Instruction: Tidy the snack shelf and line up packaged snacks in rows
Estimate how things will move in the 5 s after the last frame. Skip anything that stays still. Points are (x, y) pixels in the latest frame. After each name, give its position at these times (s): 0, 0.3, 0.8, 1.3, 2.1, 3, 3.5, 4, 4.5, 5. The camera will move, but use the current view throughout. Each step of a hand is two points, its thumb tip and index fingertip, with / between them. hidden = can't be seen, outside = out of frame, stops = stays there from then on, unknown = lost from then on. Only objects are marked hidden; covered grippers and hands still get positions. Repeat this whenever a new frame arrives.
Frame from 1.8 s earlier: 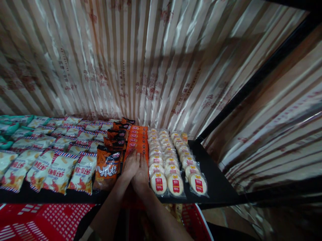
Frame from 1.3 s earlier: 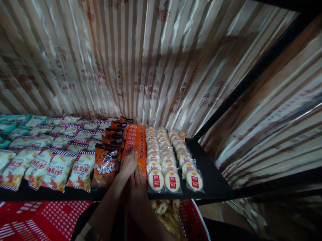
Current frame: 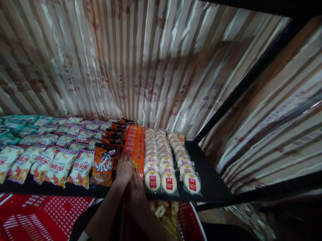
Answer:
stack of flat orange snack packets: (131, 157) (131, 157) (133, 161) (134, 161) (136, 155) stops
left hand: (133, 164)/(131, 155) (133, 163)/(132, 154) (142, 163)/(143, 157) (143, 159)/(145, 154) (143, 133)/(140, 131) (142, 129)/(143, 128) (144, 129)/(142, 127) (143, 128)/(142, 127) (144, 129)/(142, 127) (141, 128)/(142, 127)
right hand: (131, 188)/(130, 171) (133, 187)/(130, 172) (146, 190)/(141, 176) (157, 180)/(151, 170) (149, 130)/(145, 131) stops

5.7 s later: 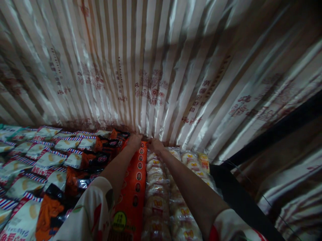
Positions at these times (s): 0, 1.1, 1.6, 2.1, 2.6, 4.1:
left hand: (139, 141)/(141, 141) (141, 147)/(140, 143) (141, 148)/(138, 144) (137, 145)/(138, 144) unknown
right hand: (148, 145)/(148, 145) (147, 148)/(146, 148) (148, 148)/(147, 148) (148, 149)/(146, 148) (147, 147)/(145, 147) (145, 155)/(146, 153)

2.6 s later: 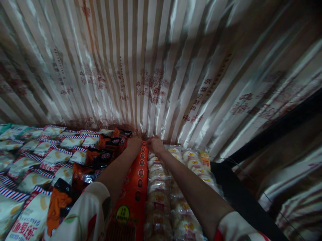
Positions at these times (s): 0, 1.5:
right hand: (149, 145)/(146, 145) (147, 153)/(148, 151)

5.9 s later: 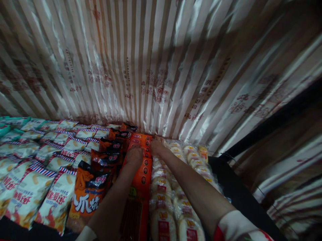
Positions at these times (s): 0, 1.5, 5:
right hand: (151, 151)/(148, 147) (150, 156)/(146, 158) (131, 188)/(133, 170)

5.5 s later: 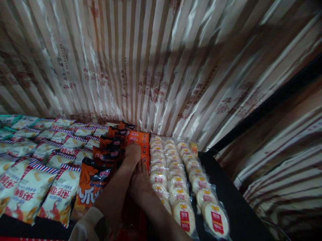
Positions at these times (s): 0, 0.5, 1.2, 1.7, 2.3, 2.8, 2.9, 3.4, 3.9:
right hand: (129, 179)/(132, 161) (130, 178)/(132, 161) (131, 178)/(132, 160) (135, 176)/(135, 158) (131, 172)/(136, 158) (132, 171)/(136, 158) (133, 170)/(136, 158) (147, 161)/(143, 160) (146, 161)/(142, 164)

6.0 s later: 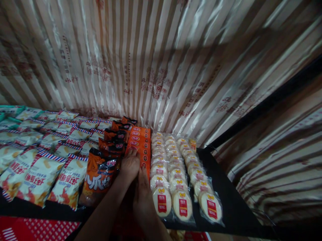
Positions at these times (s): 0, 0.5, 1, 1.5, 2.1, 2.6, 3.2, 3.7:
left hand: (137, 159)/(139, 156) (137, 160)/(139, 159) (137, 160)/(139, 157) (136, 160)/(139, 156) (139, 163)/(140, 154) (139, 173)/(144, 168) (138, 169)/(141, 162) (142, 168)/(144, 157)

